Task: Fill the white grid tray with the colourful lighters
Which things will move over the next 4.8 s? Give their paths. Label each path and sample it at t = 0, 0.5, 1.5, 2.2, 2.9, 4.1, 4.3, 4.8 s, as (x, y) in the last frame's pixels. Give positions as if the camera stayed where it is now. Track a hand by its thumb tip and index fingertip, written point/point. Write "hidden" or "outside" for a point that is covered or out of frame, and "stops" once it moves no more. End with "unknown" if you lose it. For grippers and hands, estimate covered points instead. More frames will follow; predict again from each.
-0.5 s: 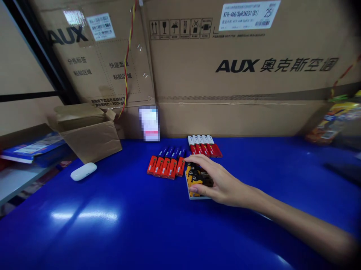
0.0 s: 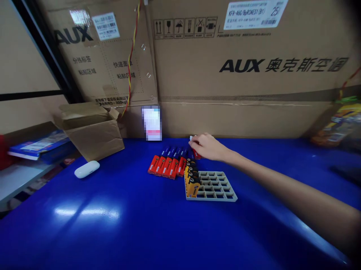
blue lighter: (190, 154) (190, 153) (199, 147) (227, 155) (227, 157) (202, 161) (200, 165) (199, 166)
right hand: (189, 142)/(192, 150) (186, 147)/(190, 147) (196, 150)/(196, 145) (225, 141)/(228, 160) (226, 147)/(227, 160) (199, 162)/(197, 165) (197, 164)/(195, 168) (189, 144)/(190, 144)

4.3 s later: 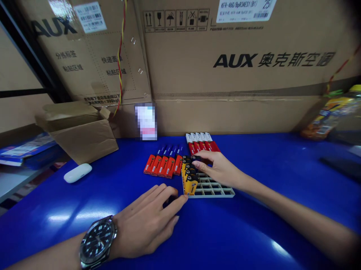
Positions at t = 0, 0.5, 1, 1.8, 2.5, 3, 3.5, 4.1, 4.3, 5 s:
blue lighter: (179, 150) (179, 150) (179, 151) (217, 141) (220, 147) (220, 149) (214, 148) (210, 167) (201, 168) (197, 167)
right hand: (193, 162)/(192, 166) (185, 142)/(186, 142) (177, 146)/(182, 140) (209, 136)/(212, 141) (220, 137)/(221, 151) (219, 138)/(220, 150) (215, 133)/(210, 152) (209, 160)/(210, 162) (204, 165)/(207, 167) (191, 146)/(187, 148)

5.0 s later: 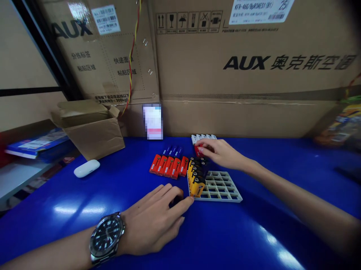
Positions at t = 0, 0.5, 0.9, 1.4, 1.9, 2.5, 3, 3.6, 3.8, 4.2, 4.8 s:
blue lighter: (178, 151) (178, 151) (179, 151) (191, 138) (222, 150) (237, 154) (236, 155) (237, 155) (237, 156) (222, 152) (218, 174)
right hand: (199, 148)/(195, 149) (183, 150)/(178, 148) (181, 149)/(182, 139) (193, 143)/(194, 140) (221, 155)/(223, 148) (237, 137)/(237, 158) (235, 140)/(237, 159) (235, 140)/(238, 159) (236, 140)/(237, 159) (219, 146)/(215, 155) (216, 173)/(219, 176)

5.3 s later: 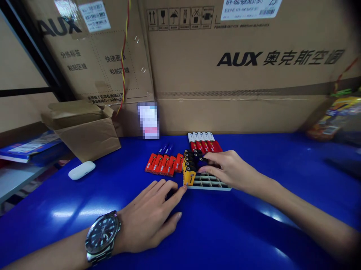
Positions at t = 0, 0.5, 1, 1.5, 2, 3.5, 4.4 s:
blue lighter: (168, 149) (168, 149) (168, 149) (168, 148) (166, 150) (219, 143) (222, 147)
right hand: (198, 168)/(207, 171) (207, 141)/(208, 156) (169, 148)/(171, 142) (170, 144)/(173, 140) (167, 146)/(173, 145) (221, 128)/(213, 143) (222, 137)/(222, 149)

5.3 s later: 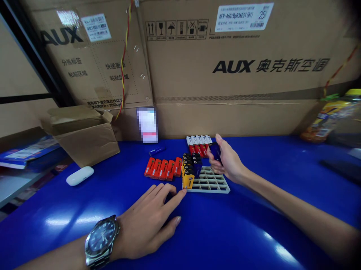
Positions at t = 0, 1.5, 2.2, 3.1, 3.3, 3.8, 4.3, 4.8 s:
blue lighter: (215, 152) (200, 171) stops
blue lighter: (156, 151) (156, 151) (156, 151) (182, 140) (209, 135) (215, 143) (220, 149) (220, 149)
right hand: (215, 136)/(211, 155) (202, 157)/(214, 166) (189, 140)/(189, 142) (187, 137)/(188, 134) (210, 129)/(211, 129) (208, 139)/(211, 142) (218, 131)/(221, 152) (217, 136)/(221, 152)

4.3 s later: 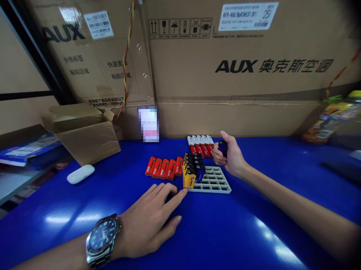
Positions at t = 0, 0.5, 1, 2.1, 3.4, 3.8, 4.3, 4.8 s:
blue lighter: (223, 149) (222, 149) (221, 149) (221, 150) (201, 180) stops
orange-red lighter: (179, 167) (179, 167) (179, 167) (179, 167) (179, 167) (179, 167) (178, 158) (176, 152)
right hand: (220, 131)/(223, 152) (219, 136)/(223, 152) (219, 137)/(221, 152) (219, 138)/(219, 150) (203, 182)/(216, 183) (195, 151)/(195, 155) (178, 153)/(178, 148) (175, 155)/(185, 156)

